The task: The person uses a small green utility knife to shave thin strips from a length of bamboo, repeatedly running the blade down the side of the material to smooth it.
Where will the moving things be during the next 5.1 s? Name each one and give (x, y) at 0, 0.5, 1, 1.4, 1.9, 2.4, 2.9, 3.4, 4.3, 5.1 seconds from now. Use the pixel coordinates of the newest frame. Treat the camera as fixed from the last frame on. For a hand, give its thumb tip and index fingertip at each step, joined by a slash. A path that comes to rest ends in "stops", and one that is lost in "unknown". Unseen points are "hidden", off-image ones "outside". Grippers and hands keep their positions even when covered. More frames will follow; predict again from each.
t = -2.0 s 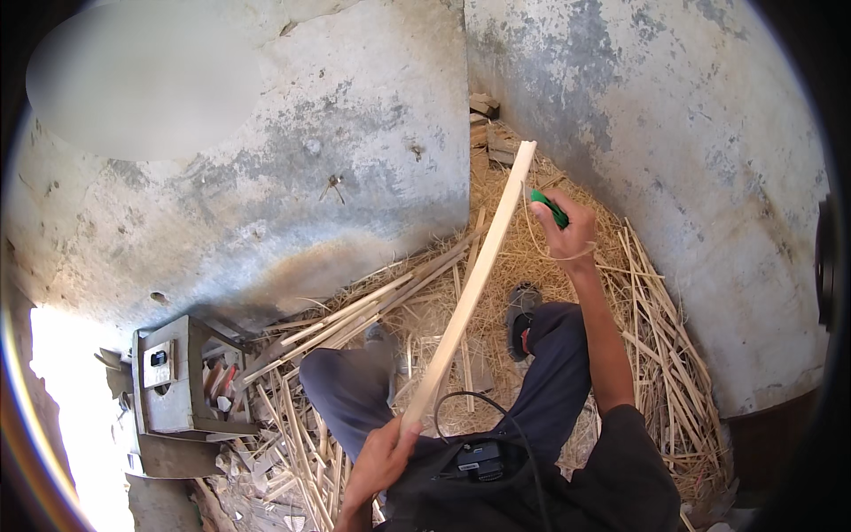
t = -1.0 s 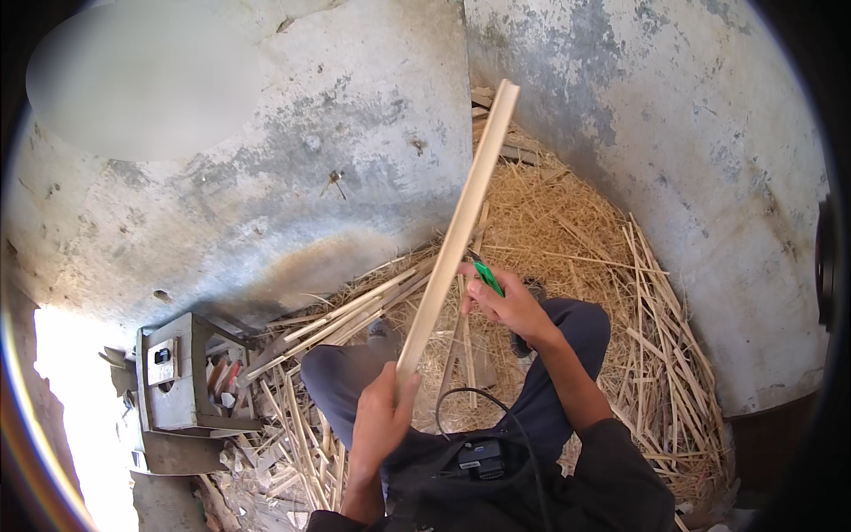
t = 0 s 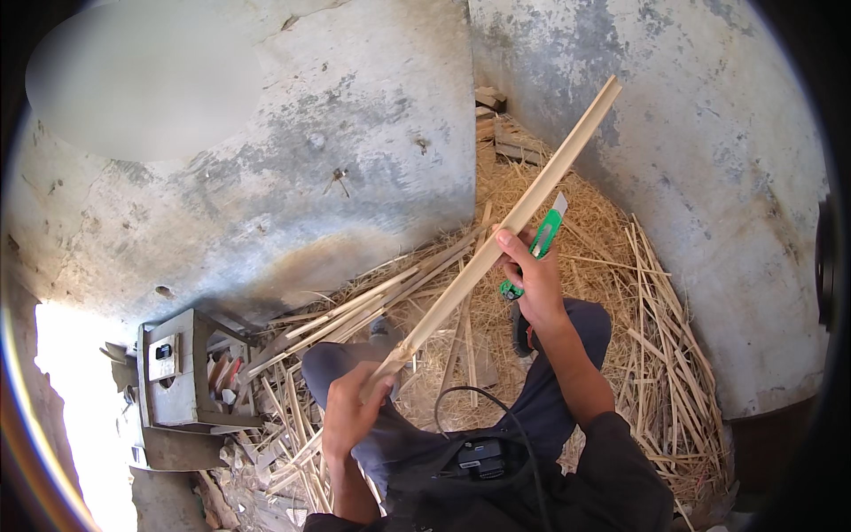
long split bamboo strip: (476, 269) (457, 230) (469, 243) (470, 244) (460, 239) (460, 239) (456, 234) (454, 232) (451, 230) (468, 240)
green utility knife: (543, 239) (487, 308) (457, 354) (456, 355) (455, 359) (451, 361) (480, 312) (479, 307) (480, 306) (471, 322)
left hand: (396, 384)/(384, 370) (409, 386)/(407, 381) (417, 388)/(417, 390) (420, 384)/(420, 391) (418, 378)/(408, 391) (420, 379)/(411, 391) (421, 370)/(411, 379) unknown
right hand: (499, 237)/(493, 230) (476, 318)/(469, 298) (445, 374)/(441, 337) (443, 373)/(442, 334) (446, 374)/(438, 341) (440, 381)/(444, 346) (439, 336)/(433, 325) (437, 330)/(433, 325) (435, 336)/(437, 324) (474, 325)/(455, 347)

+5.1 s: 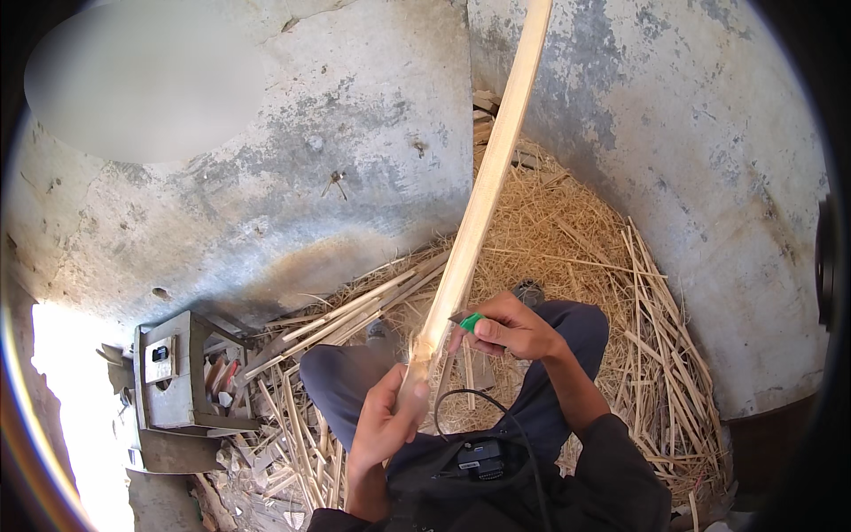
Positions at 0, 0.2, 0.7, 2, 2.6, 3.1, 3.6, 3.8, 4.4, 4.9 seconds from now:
long split bamboo strip: (468, 242) (470, 243) (481, 248) (466, 239) (451, 230) (450, 227) (336, 217) (304, 224) (233, 262) (134, 345)
green utility knife: (471, 323) (467, 328) (463, 350) (463, 355) (469, 328) (472, 336) (492, 359) (501, 356) (503, 339) (524, 306)
left hand: (424, 383)/(427, 388) (425, 384)/(429, 387) (416, 378)/(427, 390) (407, 364)/(422, 379) (404, 353)/(413, 364) (402, 349)/(413, 355) (336, 328)/(353, 341) (318, 322)/(337, 336) (261, 337)/(279, 344) (167, 382)/(190, 374)
right hand: (474, 326)/(455, 348) (471, 332)/(456, 352) (463, 355)/(462, 370) (437, 371)/(455, 366) (426, 346)/(430, 341) (429, 348)/(441, 345) (451, 379)/(463, 375) (463, 376)/(474, 372) (466, 362)/(472, 358) (496, 313)/(503, 314)

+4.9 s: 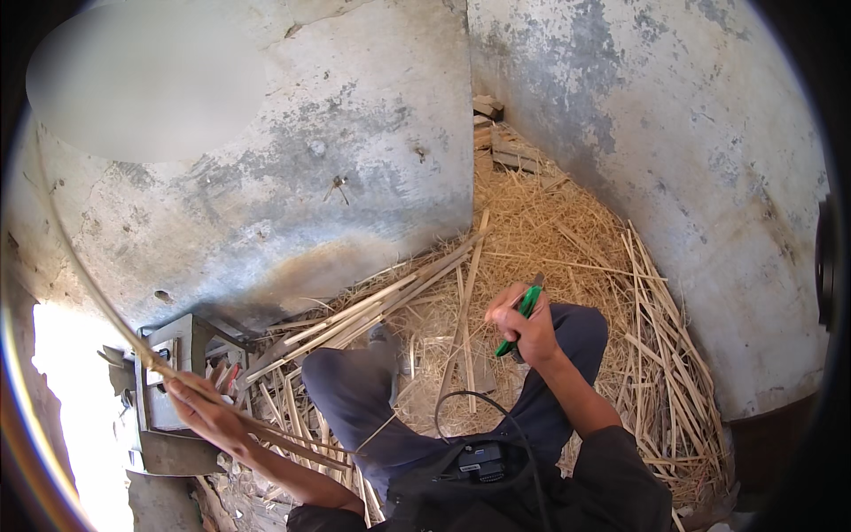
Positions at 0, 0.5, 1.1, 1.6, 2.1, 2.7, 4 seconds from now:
long split bamboo strip: (137, 346) (112, 431) (109, 360) (141, 298) (161, 258) (165, 252) (395, 181)
green utility knife: (524, 309) (585, 262) (555, 247) (430, 288) (433, 295) (448, 276) (476, 264)
left hand: (170, 383)/(193, 376) (112, 438)/(134, 420) (109, 368)/(128, 352) (174, 303)/(197, 290) (209, 273)/(213, 258) (245, 254)/(227, 242) (425, 284)/(420, 271)
right hand: (496, 315)/(503, 316) (584, 225)/(584, 231) (521, 245)/(522, 232) (402, 314)/(394, 277) (414, 309)/(412, 299) (426, 292)/(422, 286) (435, 274)/(434, 263)

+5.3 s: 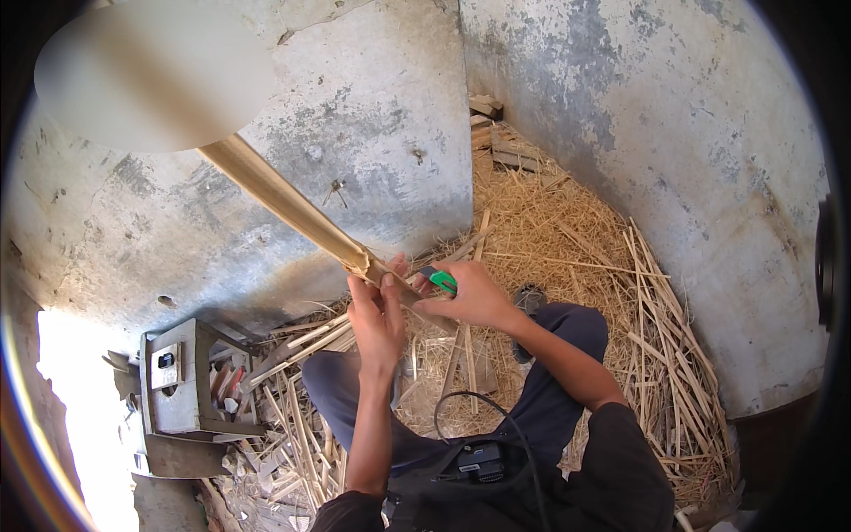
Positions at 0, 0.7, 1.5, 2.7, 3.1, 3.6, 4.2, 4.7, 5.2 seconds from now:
long split bamboo strip: (299, 215) (277, 225) (285, 195) (442, 203) (430, 203) (420, 203) (416, 207) stops
green utility knife: (443, 281) (442, 282) (526, 207) (439, 318) (437, 318) (434, 314) (430, 313) (429, 311) (434, 304)
left hand: (387, 277)/(375, 262) (381, 279)/(363, 258) (339, 276)/(334, 258) (385, 361)/(388, 341) (394, 359)/(389, 351) (392, 360)/(391, 355) (390, 361)/(387, 362) stops
right hand: (419, 306)/(422, 282) (413, 302)/(419, 282) (499, 213)/(507, 198) (431, 338)/(433, 307) (428, 337)/(427, 305) (425, 331)/(426, 298) (423, 328)/(422, 297) (424, 325)/(425, 296) (427, 317)/(429, 289)

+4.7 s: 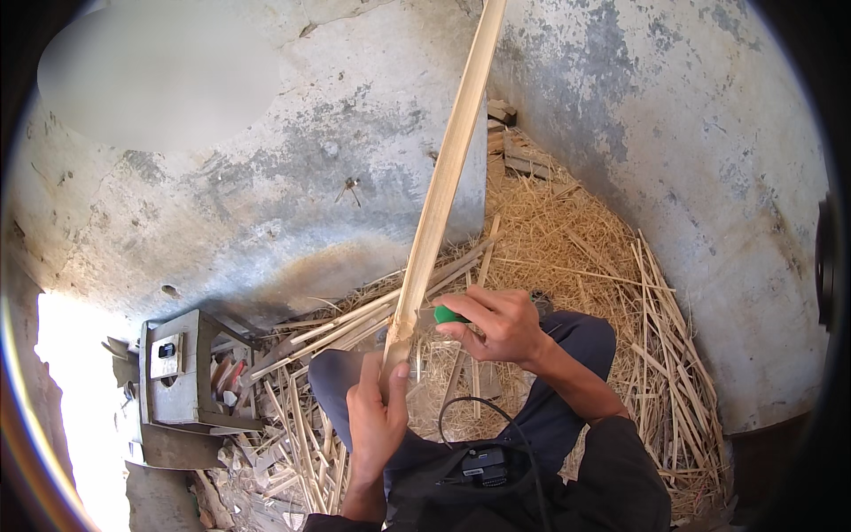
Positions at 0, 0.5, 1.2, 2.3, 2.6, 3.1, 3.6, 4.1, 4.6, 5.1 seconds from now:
long split bamboo strip: (436, 213) (437, 216) (446, 222) (459, 232) (461, 230) (456, 239) (467, 240) (456, 237) (452, 235) (450, 235)
green utility knife: (445, 315) (450, 308) (465, 287) (497, 281) (472, 301) (462, 363) (461, 364) (458, 362) (454, 357) (454, 354)
left hand: (402, 365)/(397, 365) (403, 368)/(397, 366) (405, 373)/(398, 372) (419, 397)/(413, 398) (422, 392)/(418, 398) (418, 386)/(424, 390) (418, 388)/(429, 385) (422, 389)/(411, 376) (420, 392)/(410, 378) (412, 390)/(417, 389)
right hand: (440, 329)/(442, 300) (442, 321)/(447, 293) (453, 300)/(460, 280) (468, 290)/(461, 276) (455, 318)/(447, 300) (456, 378)/(452, 353) (453, 382)/(449, 353) (448, 380)/(450, 345) (444, 374)/(450, 340) (444, 368)/(451, 338)

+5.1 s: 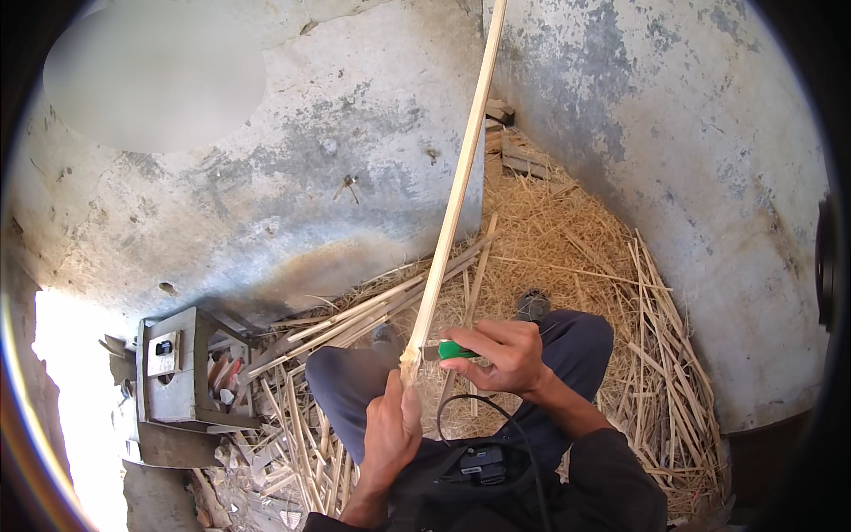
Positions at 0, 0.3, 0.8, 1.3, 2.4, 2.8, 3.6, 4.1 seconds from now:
long split bamboo strip: (448, 231) (448, 233) (510, 269) (474, 247) (492, 262) (490, 264) (489, 261) (498, 265)
green utility knife: (452, 350) (452, 350) (557, 257) (484, 345) (487, 340) (486, 339) (504, 323) (501, 328)
left hand: (410, 386)/(415, 385) (411, 386)/(416, 385) (435, 414)/(427, 409) (424, 389)/(412, 389) (433, 399)/(430, 394) (429, 401)/(435, 392) (428, 403)/(424, 397) (430, 407)/(427, 398)
right hand: (443, 363)/(449, 333) (443, 362)/(451, 334) (533, 255)/(538, 252) (474, 354)/(479, 334) (470, 352)/(485, 329) (470, 351)/(485, 328) (488, 336)/(496, 315) (484, 341)/(493, 319)

